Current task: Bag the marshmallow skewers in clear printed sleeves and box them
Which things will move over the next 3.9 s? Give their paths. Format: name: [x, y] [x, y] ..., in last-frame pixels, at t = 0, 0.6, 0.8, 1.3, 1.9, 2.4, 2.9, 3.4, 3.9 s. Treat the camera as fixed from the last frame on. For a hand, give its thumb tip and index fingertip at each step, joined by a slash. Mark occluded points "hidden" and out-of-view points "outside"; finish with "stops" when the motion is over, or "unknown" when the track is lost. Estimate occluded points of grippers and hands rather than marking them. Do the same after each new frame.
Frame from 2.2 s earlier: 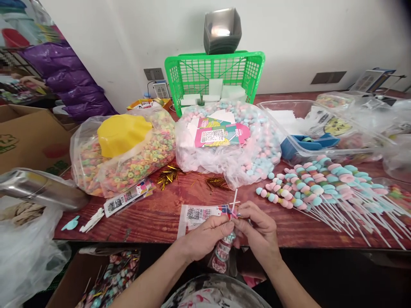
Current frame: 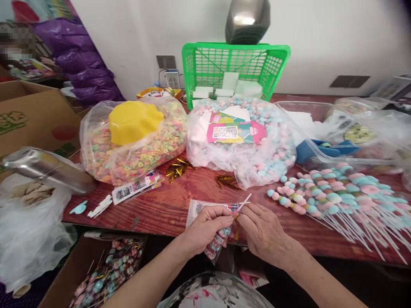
marshmallow skewer in printed sleeve: [220, 238] [249, 232] [237, 238] [236, 234] [237, 232] [241, 240] [241, 240] [239, 238] [236, 254]
gold twist tie: [236, 217] [256, 233] [251, 227] [245, 221] [247, 217] [247, 219] [247, 218] [248, 225] [255, 247]
left hand: [237, 219]/[235, 224] [257, 223]/[257, 230] [249, 217]/[248, 221] [245, 221]/[246, 227] [246, 217]/[248, 224] [248, 224]/[248, 236] [252, 226]/[252, 231] [250, 221]/[249, 230] [255, 248]/[255, 251]
right hand: [247, 224]/[236, 226] [261, 229]/[254, 225] [253, 225]/[246, 216] [244, 227]/[240, 223] [258, 227]/[251, 222] [257, 229]/[246, 223] [255, 227]/[250, 224] [255, 229]/[257, 223] [260, 246]/[256, 256]

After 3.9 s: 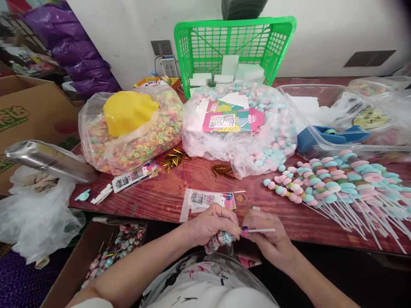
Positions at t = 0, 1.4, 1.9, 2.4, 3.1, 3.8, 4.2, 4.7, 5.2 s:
marshmallow skewer in printed sleeve: [222, 239] [247, 183] [185, 241] hidden hidden hidden hidden hidden hidden
gold twist tie: [241, 233] [244, 197] hidden hidden hidden hidden hidden hidden hidden
pastel marshmallow skewer: hidden [280, 190] [280, 190] [280, 190] [280, 190] [280, 190] [280, 190] [280, 190] [296, 205]
stack of clear printed sleeves: [211, 200] [211, 200] [211, 200] [214, 189] [213, 185] [215, 191] [216, 190] [216, 193] [216, 193]
left hand: [240, 233]/[240, 236] [227, 180]/[235, 174] [176, 247]/[195, 239] [142, 234]/[143, 233] [216, 196]/[209, 189] [213, 202]/[222, 196] [214, 191]/[215, 197] [212, 191]/[213, 197] [212, 194]/[214, 200]
right hand: [246, 231]/[242, 240] [246, 198]/[249, 207] [192, 246]/[189, 253] [229, 197]/[227, 195] [213, 223]/[205, 211] [284, 213]/[277, 208] [312, 205]/[309, 202] [321, 208]/[317, 211] [342, 220]/[333, 223]

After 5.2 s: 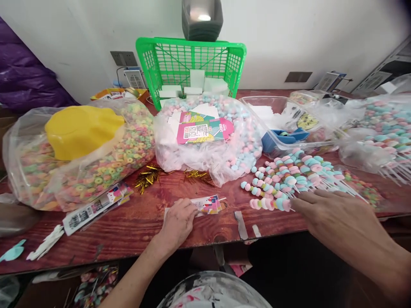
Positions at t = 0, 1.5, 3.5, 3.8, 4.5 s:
pastel marshmallow skewer: [271, 204] [269, 209] [218, 224] stops
clear printed sleeve: [202, 206] [202, 207] [213, 229] stops
left hand: [195, 210]/[198, 215] [197, 209]/[199, 212] [235, 248]/[227, 230] unknown
right hand: [306, 210]/[300, 215] [295, 208]/[293, 214] [237, 227]/[236, 230] [244, 223]/[238, 229] [241, 223]/[237, 228]

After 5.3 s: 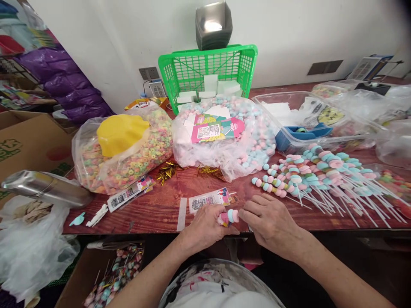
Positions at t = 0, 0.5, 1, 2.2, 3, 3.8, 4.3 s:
pastel marshmallow skewer: [226, 217] [227, 220] [232, 226] [231, 230] [229, 229] [209, 244] [198, 259]
clear printed sleeve: [222, 219] [223, 222] [227, 225] [226, 232] [227, 230] [209, 244] [198, 259]
left hand: [240, 233]/[228, 225] [235, 236]/[226, 224] [244, 242]/[227, 232] [252, 266]/[243, 245] [237, 225]/[243, 235] [224, 220]/[224, 236] [224, 243]/[214, 256]
right hand: [248, 215]/[241, 221] [250, 215]/[243, 221] [255, 235]/[242, 232] [261, 224]/[245, 230] [247, 219]/[233, 227] [228, 213]/[225, 220] [231, 227]/[223, 235]

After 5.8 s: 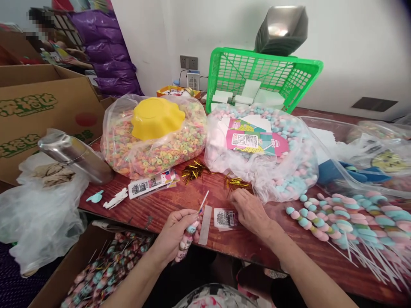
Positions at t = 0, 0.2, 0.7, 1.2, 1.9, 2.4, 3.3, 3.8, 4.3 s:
pastel marshmallow skewer: [186, 240] [206, 244] [233, 251] [240, 246] [250, 250] [262, 255] [232, 307] [267, 288] [297, 270]
clear printed sleeve: [186, 240] [206, 244] [233, 251] [240, 246] [250, 250] [262, 255] [232, 307] [267, 288] [297, 270]
gold twist tie: hidden [243, 196] [240, 216] [249, 228] [262, 236] [276, 248] outside [270, 279] [267, 237]
left hand: [202, 215]/[200, 223] [221, 219]/[219, 228] [250, 230]/[247, 238] [256, 232]/[245, 242] [265, 239]/[257, 254] [274, 255]/[269, 265] outside [270, 250]/[275, 242] [281, 233]/[280, 209]
right hand: [238, 202]/[232, 205] [250, 198]/[244, 200] [259, 238]/[244, 223] [262, 238]/[254, 220] [264, 249]/[258, 246] [274, 256]/[268, 255] outside [270, 237]/[262, 240] [266, 245]/[269, 255]

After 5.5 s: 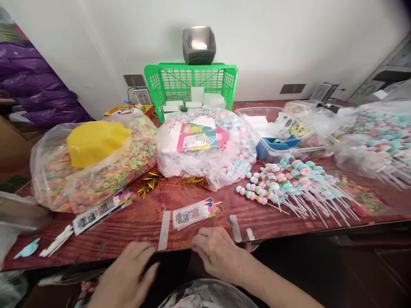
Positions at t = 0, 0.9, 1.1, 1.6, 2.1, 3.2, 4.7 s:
pastel marshmallow skewer: [252, 195] [253, 194] [249, 195] [247, 206] hidden [212, 215] [199, 229]
clear printed sleeve: [194, 212] [198, 208] [200, 208] [199, 210] [197, 210] [192, 214] [199, 224]
right hand: [202, 245]/[200, 251] [282, 194]/[278, 196] [281, 200]/[280, 206] [261, 198]/[257, 203] unknown

